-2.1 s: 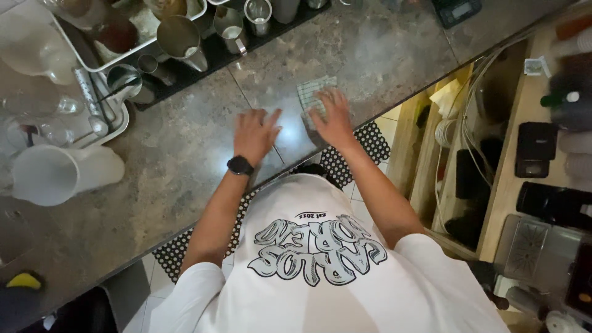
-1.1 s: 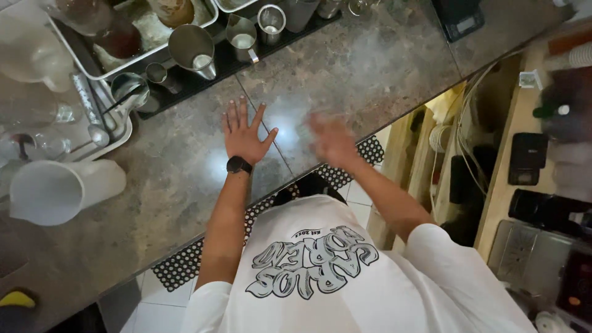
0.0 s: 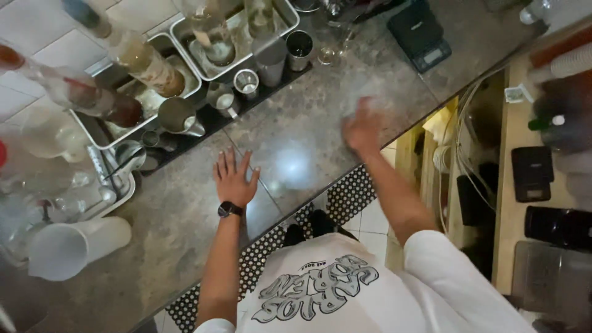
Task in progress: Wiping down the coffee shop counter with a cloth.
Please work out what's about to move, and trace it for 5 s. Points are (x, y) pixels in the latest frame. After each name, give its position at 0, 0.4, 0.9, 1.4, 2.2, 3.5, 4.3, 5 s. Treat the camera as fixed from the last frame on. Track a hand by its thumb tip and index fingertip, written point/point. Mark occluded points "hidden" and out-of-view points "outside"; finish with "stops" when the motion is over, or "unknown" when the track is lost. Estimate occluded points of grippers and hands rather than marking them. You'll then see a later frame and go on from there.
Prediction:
green striped cloth: (359, 117) (364, 146) (356, 121) (392, 102) (334, 132) (373, 132) (391, 109) (396, 101)
left hand: (259, 169)/(250, 151) (262, 168)/(253, 150) (271, 163)/(253, 152) stops
right hand: (346, 117)/(361, 98) (347, 155)/(347, 133) (346, 132)/(353, 108) (378, 105)/(395, 83) (328, 142)/(325, 118) (365, 144)/(367, 120) (386, 118)/(389, 99) (387, 102)/(400, 83)

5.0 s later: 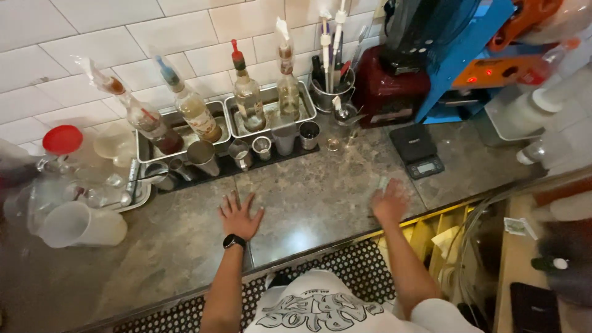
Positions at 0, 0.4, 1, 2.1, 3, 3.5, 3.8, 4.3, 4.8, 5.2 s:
green striped cloth: (388, 191) (323, 219) (316, 219) (270, 201) (246, 241) (232, 216) (202, 236) (209, 247) (226, 234) (206, 212)
left hand: (263, 209)/(253, 193) (263, 209)/(253, 193) (262, 211)/(252, 195) (284, 213)/(270, 195) (261, 256)/(262, 234) (250, 231)/(251, 210) (218, 251)/(223, 233) (229, 263)/(223, 236) (245, 249)/(239, 221) (228, 218)/(217, 198)
right hand: (378, 189)/(394, 177) (321, 229)/(319, 210) (312, 233)/(303, 217) (321, 203)/(332, 191) (320, 205)/(331, 191) (316, 207)/(330, 191) (319, 208)/(333, 189) (314, 209)/(329, 190) stops

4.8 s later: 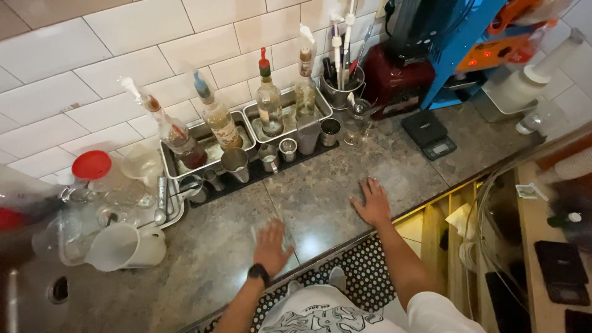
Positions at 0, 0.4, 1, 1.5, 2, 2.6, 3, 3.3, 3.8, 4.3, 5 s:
green striped cloth: (272, 236) (246, 218) (238, 237) (282, 250) (283, 234) (288, 225) (250, 220) (293, 223) (222, 235) (237, 262) (241, 250)
left hand: (294, 247)/(282, 221) (270, 221)/(254, 203) (262, 241)/(246, 219) (295, 262)/(290, 237) (303, 246)/(296, 223) (308, 238)/(300, 215) (274, 225)/(263, 204) (309, 236)/(305, 217) (244, 235)/(227, 215) (256, 270)/(246, 246) (262, 260)/(253, 233)

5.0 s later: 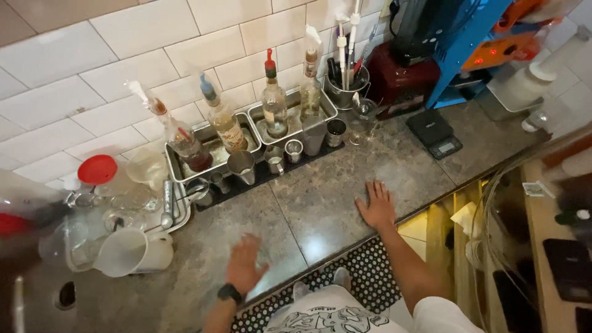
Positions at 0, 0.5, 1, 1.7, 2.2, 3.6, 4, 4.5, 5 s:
green striped cloth: (246, 252) (281, 228) (247, 228) (325, 220) (391, 176) (409, 189) (369, 209) (451, 173) (481, 157)
left hand: (268, 262)/(258, 235) (303, 238)/(293, 217) (271, 231)/(250, 212) (321, 223)/(318, 208) (306, 220)/(290, 204) (303, 220)/(289, 203) (309, 217)/(296, 200) (389, 189)/(383, 173) (406, 174)/(399, 158)
right hand: (356, 199)/(367, 183) (356, 200)/(367, 184) (356, 200)/(369, 182) (336, 238)/(331, 212) (380, 185)/(388, 165) (392, 190)/(409, 177) (357, 221)/(355, 201) (438, 173)/(446, 162) (469, 162)/(475, 149)

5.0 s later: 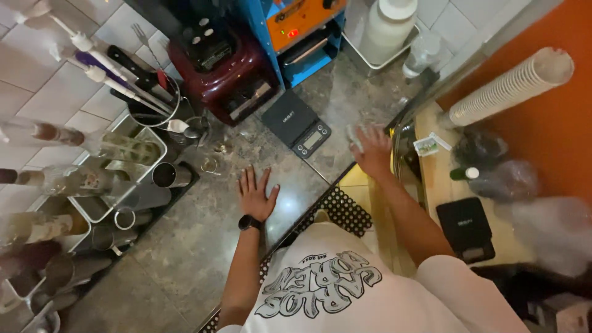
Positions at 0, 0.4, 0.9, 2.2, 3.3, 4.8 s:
green striped cloth: (363, 138) (353, 124) (315, 6) (306, 17) (317, 24) (334, 37)
right hand: (351, 146)/(355, 128) (348, 130)/(348, 115) (307, 22)/(311, 2) (303, 36)/(295, 7) (311, 27)/(318, 2) (329, 41)/(336, 24)

